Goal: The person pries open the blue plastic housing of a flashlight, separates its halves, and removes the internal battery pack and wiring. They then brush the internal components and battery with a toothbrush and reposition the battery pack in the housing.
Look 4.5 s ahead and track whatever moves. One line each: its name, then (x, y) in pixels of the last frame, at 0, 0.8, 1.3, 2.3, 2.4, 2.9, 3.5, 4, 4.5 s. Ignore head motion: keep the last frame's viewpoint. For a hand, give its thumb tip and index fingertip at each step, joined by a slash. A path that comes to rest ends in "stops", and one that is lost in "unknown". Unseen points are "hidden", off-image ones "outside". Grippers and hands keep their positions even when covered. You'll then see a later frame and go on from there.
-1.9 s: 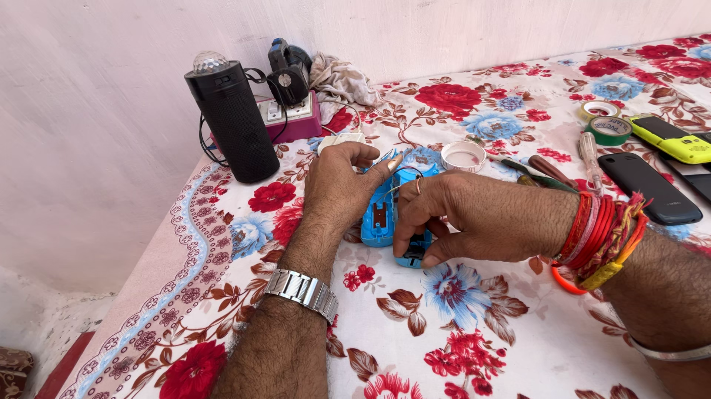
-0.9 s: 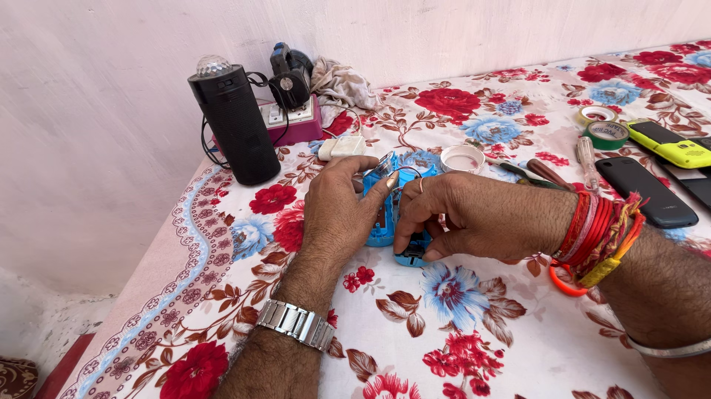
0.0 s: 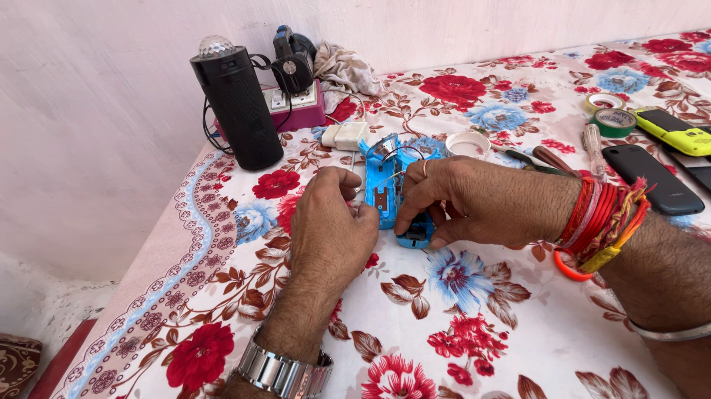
blue flashlight housing half with slotted end: (417, 224) (410, 218) (417, 199) (437, 162) (436, 161) (429, 167) (433, 169) stops
black battery pack with wires: (418, 225) (413, 218) (418, 195) (433, 148) (431, 146) (424, 151) (429, 151) stops
left hand: (365, 209)/(351, 184) (421, 266)/(379, 222) (381, 205)/(414, 208) (406, 154)/(441, 158) (407, 148)/(440, 155) (403, 159)/(438, 165) (410, 159)/(442, 167) stops
right hand: (432, 255)/(392, 233) (431, 241)/(389, 226) (435, 221)/(396, 198) (450, 200)/(450, 144) (445, 194)/(449, 150) (452, 164)/(440, 148) (446, 159)/(444, 148) (448, 159)/(447, 150) (448, 159)/(449, 153)

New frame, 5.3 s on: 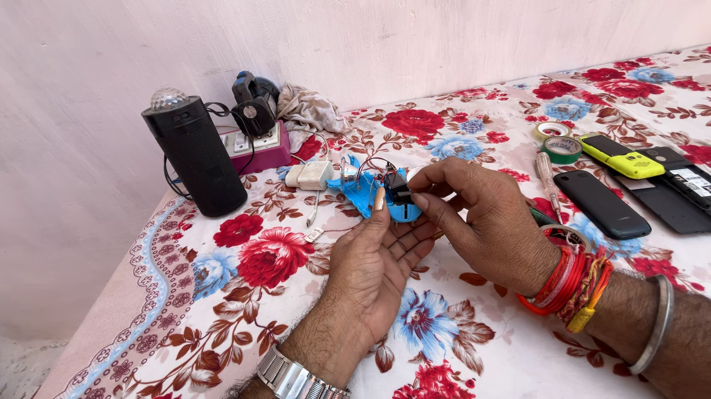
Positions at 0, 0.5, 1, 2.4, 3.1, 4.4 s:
blue flashlight housing half with slotted end: (403, 206) (397, 205) (402, 206) (396, 207) (390, 205) (389, 210)
left hand: (379, 199)/(408, 204) (378, 204)/(400, 203) (380, 204)/(400, 202) (368, 203)/(402, 209) (399, 242)/(385, 196) (390, 233)/(351, 197)
right hand: (422, 203)/(419, 185) (414, 228)/(410, 208) (409, 230)/(410, 203) (417, 207)/(408, 189) (424, 211)/(409, 198) (403, 218)/(390, 144)

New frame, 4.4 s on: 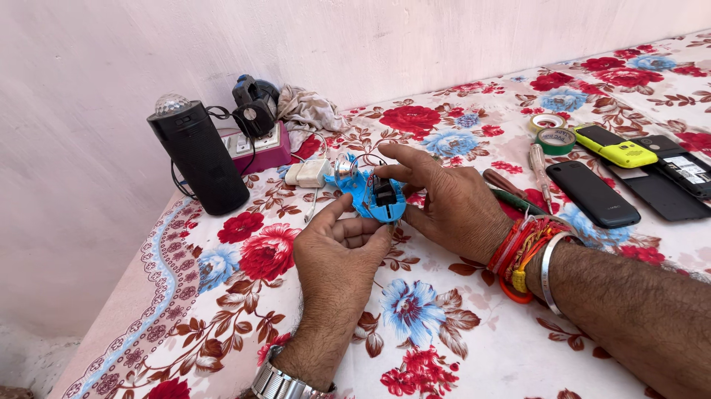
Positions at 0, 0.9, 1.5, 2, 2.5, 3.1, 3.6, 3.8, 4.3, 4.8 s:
blue flashlight housing half with slotted end: (387, 205) (389, 205) (389, 207) (390, 209) (391, 209) (391, 211) (392, 208) (393, 207) (380, 224) (363, 220)
black battery pack with wires: (383, 192) (385, 192) (385, 195) (386, 197) (387, 196) (387, 200) (388, 195) (391, 195) (384, 209) (370, 204)
small black plug with metal pins: hidden hidden hidden hidden hidden hidden (397, 231) (395, 233) (378, 226) (361, 226)
left hand: (388, 228)/(350, 193) (390, 233)/(347, 195) (389, 234)/(329, 190) (390, 230)/(334, 192) (390, 236)/(336, 196) (387, 235)/(334, 197) (391, 240)/(352, 202) (415, 241)/(375, 198) (394, 246)/(369, 209) (369, 244)/(354, 217)
right hand: (401, 213)/(385, 140) (408, 209)/(386, 146) (405, 214)/(386, 152) (405, 216)/(387, 153) (407, 217)/(388, 153) (405, 220)/(382, 161) (409, 212)/(388, 160) (413, 215)/(389, 166) (399, 227)/(383, 193) (393, 239)/(383, 204)

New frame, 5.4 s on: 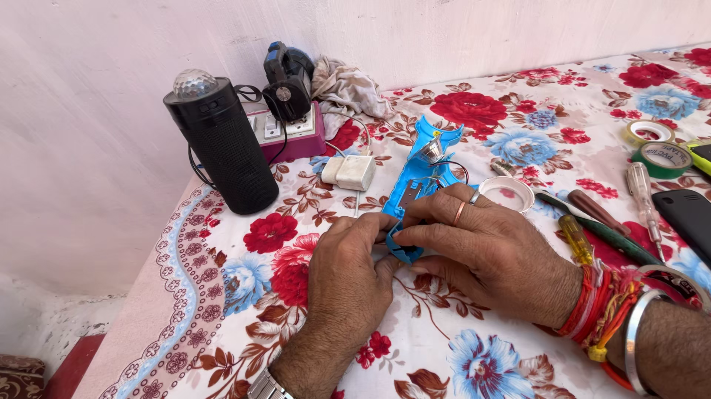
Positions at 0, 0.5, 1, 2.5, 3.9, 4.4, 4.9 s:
black battery pack with wires: (411, 224) (406, 234) (415, 233) hidden hidden hidden (415, 241)
left hand: (397, 264)/(394, 220) (397, 265)/(392, 230) (396, 264)/(387, 226) (387, 267)/(387, 240) (417, 276)/(402, 234) (414, 278)/(400, 233) (417, 272)/(398, 228)
right hand: (416, 275)/(401, 241) (421, 263)/(412, 241) (428, 268)/(395, 206) (412, 271)/(387, 225) (414, 262)/(402, 241) (414, 263)/(407, 239) (418, 257)/(409, 233)

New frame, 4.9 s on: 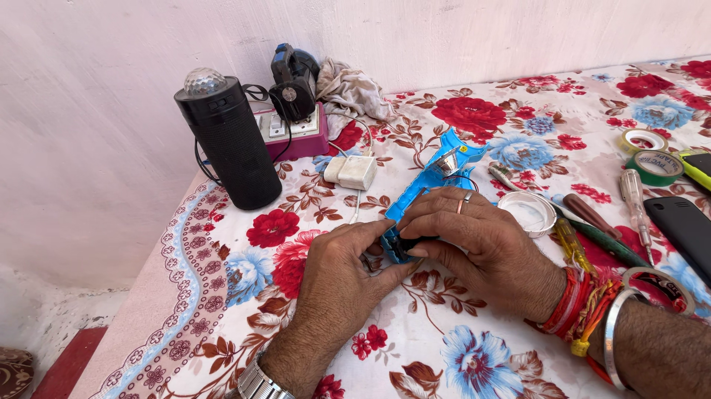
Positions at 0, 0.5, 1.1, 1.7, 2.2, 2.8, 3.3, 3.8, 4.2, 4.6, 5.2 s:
blue flashlight housing half with slotted end: (401, 247) (400, 249) (402, 248) (399, 247) (400, 247) (421, 236) (423, 233) (413, 243) (412, 245) (412, 245) (432, 227)
small black plug with metal pins: (392, 245) (394, 248) (397, 243) (396, 245) (396, 247) (391, 252) (386, 250) (381, 258) (373, 280) hidden hidden
left hand: (414, 271)/(397, 228) (410, 278)/(394, 228) (416, 274)/(397, 224) (416, 267)/(402, 224) (417, 266)/(397, 223) (409, 265)/(400, 248) (407, 263)/(391, 253) (392, 275)/(388, 244) (378, 277)/(377, 267) (387, 285)/(372, 247) (407, 251)/(403, 217)
right hand: (416, 256)/(407, 232) (419, 262)/(409, 242) (419, 251)/(408, 229) (422, 251)/(408, 230) (423, 251)/(412, 230) (421, 248)/(410, 230) (421, 246)/(414, 224) (425, 237)/(414, 218) (426, 241)/(415, 220) (423, 245)/(413, 226) (424, 244)/(420, 220)

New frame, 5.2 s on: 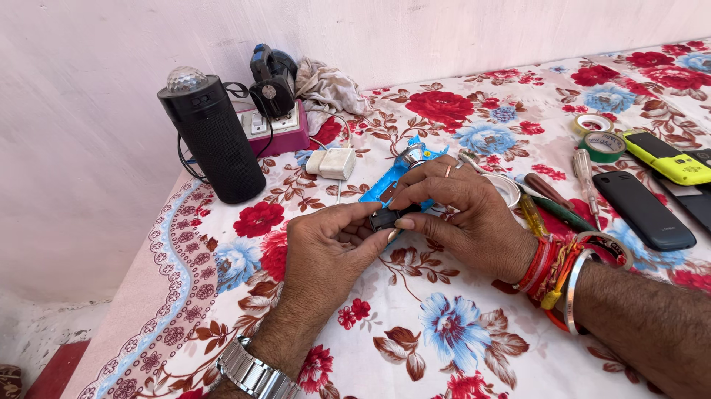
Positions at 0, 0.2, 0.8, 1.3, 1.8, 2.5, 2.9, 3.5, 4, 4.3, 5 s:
black battery pack with wires: (384, 218) (386, 219) (363, 205) (364, 206) (381, 194) (413, 198) (392, 189) (378, 182) stops
green and white toothbrush: (539, 201) (539, 201) (539, 201) (539, 201) (539, 201) (516, 191) (543, 143) (450, 184) (440, 196) (468, 169) (444, 198)
left hand: (388, 236)/(383, 205) (389, 238)/(383, 204) (370, 220)/(360, 191) (371, 219)/(362, 195) (390, 211)/(374, 180) (419, 216)/(404, 187) (398, 209)/(387, 179) (389, 198)/(375, 172) (382, 196)/(370, 170) stops
right hand: (403, 227)/(398, 205) (404, 228)/(397, 208) (515, 159)/(508, 148) (504, 175)/(504, 164) (535, 157)/(527, 147) (534, 206)/(535, 197) (538, 155)/(546, 136) (470, 192)/(454, 176) (459, 206)/(449, 187) (487, 176)/(476, 157) (465, 207)/(457, 188)

